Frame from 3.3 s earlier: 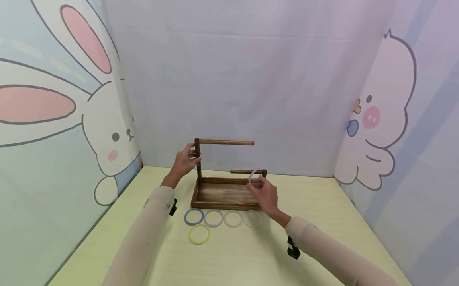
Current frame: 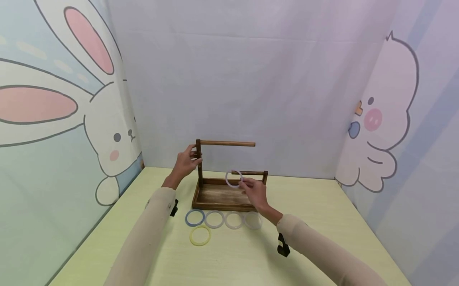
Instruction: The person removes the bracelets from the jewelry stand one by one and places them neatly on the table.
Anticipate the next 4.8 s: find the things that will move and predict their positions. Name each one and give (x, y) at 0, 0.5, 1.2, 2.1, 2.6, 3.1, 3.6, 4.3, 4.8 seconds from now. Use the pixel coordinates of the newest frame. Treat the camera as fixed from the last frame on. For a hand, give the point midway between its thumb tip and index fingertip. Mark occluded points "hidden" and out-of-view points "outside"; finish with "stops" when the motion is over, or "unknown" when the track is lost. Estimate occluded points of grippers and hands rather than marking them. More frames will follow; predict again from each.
pale lavender bracelet: (234, 179) (232, 179) (231, 183) (228, 194) (227, 198) (228, 206) (225, 215) (222, 226) (222, 231)
right hand: (239, 183) (238, 183) (237, 187) (235, 196) (234, 200) (234, 208) (232, 216) (229, 227) (230, 231)

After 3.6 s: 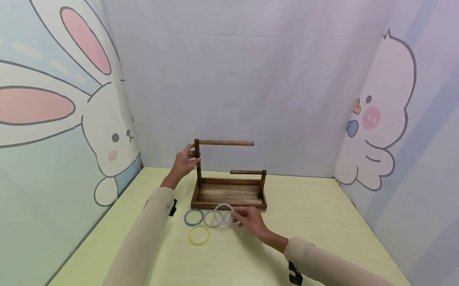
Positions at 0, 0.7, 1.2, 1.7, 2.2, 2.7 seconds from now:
pale lavender bracelet: (224, 214) (221, 226) (221, 230) (221, 232) (220, 237) hidden
right hand: (231, 216) (228, 226) (229, 230) (228, 233) (228, 236) unknown

